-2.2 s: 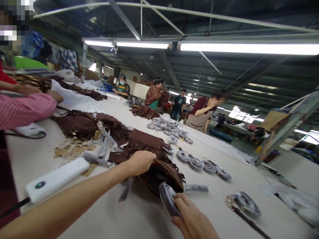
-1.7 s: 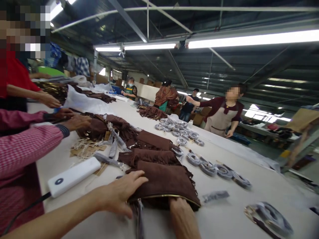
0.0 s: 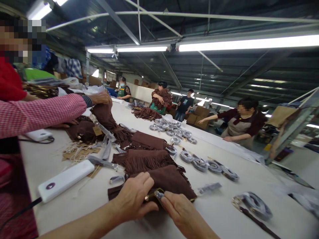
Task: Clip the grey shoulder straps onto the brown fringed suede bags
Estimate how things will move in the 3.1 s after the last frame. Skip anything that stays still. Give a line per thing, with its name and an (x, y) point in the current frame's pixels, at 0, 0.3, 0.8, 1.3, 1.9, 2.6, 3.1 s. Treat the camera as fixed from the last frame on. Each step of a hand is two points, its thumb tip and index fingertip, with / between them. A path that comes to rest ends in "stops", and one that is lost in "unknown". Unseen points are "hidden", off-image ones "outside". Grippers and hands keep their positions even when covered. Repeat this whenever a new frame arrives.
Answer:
brown fringed suede bag: (163, 184) (159, 183) hidden hidden (104, 129) stops
brown fringed suede bag: (146, 161) (146, 161) (146, 161) (146, 161) (149, 160) (156, 168) (151, 169)
left hand: (158, 203)/(151, 193) (146, 188)/(136, 196) unknown
right hand: (162, 196)/(162, 211) (176, 195)/(176, 206) (212, 177)/(209, 174) (211, 199)/(207, 199) (192, 211)/(187, 210) (136, 200)/(138, 200) (234, 206)/(227, 207)

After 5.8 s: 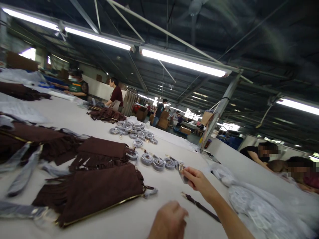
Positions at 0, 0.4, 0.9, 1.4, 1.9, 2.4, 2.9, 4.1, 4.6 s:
coiled grey shoulder strap: (183, 173) (118, 220) (101, 225) outside (104, 238) outside (101, 234) (105, 235) outside
left hand: (182, 226)/(188, 220) (126, 191)/(128, 193) (112, 195)/(113, 201) (120, 204)/(125, 205) (122, 207)/(124, 219) (117, 215)/(114, 229) (111, 197)/(110, 211) (110, 211)/(118, 211) (112, 198)/(112, 207)
right hand: (181, 169)/(182, 176) (125, 204)/(128, 211) (120, 192)/(122, 201) (127, 188)/(124, 195) (123, 191)/(120, 200) (130, 183)/(128, 189) (125, 198)/(129, 213) (122, 206)/(120, 219) (118, 206)/(115, 222)

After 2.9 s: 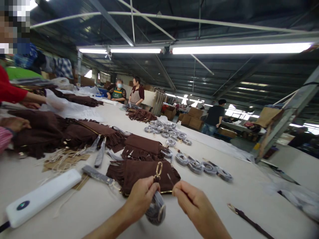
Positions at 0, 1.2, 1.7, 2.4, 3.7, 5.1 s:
brown fringed suede bag: (145, 174) (145, 174) (145, 174) (145, 174) (145, 174) (151, 177)
coiled grey shoulder strap: (155, 209) (158, 211) (154, 212) (143, 222) stops
left hand: (159, 183)/(158, 194) (158, 194)/(163, 196) (160, 184)/(160, 192) (154, 176)/(157, 181) (171, 174)/(177, 173) (146, 166)/(143, 171)
right hand: (173, 186)/(177, 200) (168, 193)/(167, 203) (165, 192)/(163, 204) (175, 194)/(174, 203) (166, 181)/(163, 183) (159, 190)/(159, 196)

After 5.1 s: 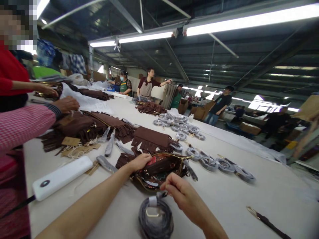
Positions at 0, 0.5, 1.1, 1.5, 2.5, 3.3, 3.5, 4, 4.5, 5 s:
left hand: (153, 157)/(150, 162) (151, 163)/(156, 157) (143, 178)/(147, 176) (139, 177)/(145, 179) (144, 177)/(147, 180) (154, 179)/(153, 178) (153, 179)/(152, 178) (152, 179)/(152, 177) (149, 170)/(147, 169) (152, 172)/(150, 171)
right hand: (166, 183)/(166, 190) (148, 176)/(150, 179) (150, 175)/(151, 178) (150, 175)/(151, 179) (156, 186)/(155, 189) (167, 163)/(165, 162) (162, 165)/(159, 167) (153, 168)/(151, 171) (155, 168)/(154, 174) (153, 169)/(152, 175)

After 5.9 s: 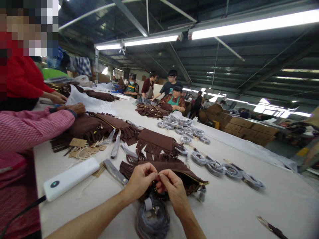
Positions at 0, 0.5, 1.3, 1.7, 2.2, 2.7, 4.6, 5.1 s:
brown fringed suede bag: (167, 175) (167, 175) (167, 175) (166, 179) (164, 181) (163, 175) (139, 105) (139, 133)
coiled grey shoulder strap: (153, 218) (153, 218) (153, 218) (147, 222) (168, 212) hidden hidden hidden
left hand: (157, 175)/(156, 177) (155, 174)/(157, 179) (157, 177)/(158, 182) (146, 189)/(150, 184) (147, 176)/(153, 181) (142, 187)/(150, 194) (137, 107)/(136, 109) (163, 144)/(161, 141)
right hand: (160, 173)/(158, 179) (160, 175)/(157, 182) (161, 177)/(159, 185) (147, 237)/(150, 216) (172, 230)/(169, 221) (190, 189)/(185, 190) unknown

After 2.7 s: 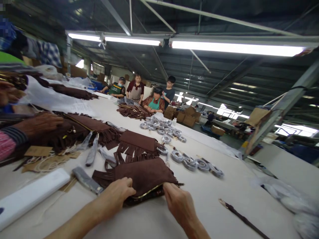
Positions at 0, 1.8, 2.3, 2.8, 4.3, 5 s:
brown fringed suede bag: (145, 178) (120, 107) (119, 136) stops
brown fringed suede bag: (138, 143) (138, 143) (140, 142) (140, 186) (140, 201) (140, 201)
left hand: (123, 194)/(132, 199) (119, 109)/(117, 110) (145, 146)/(143, 143) (139, 180)/(142, 180) outside outside

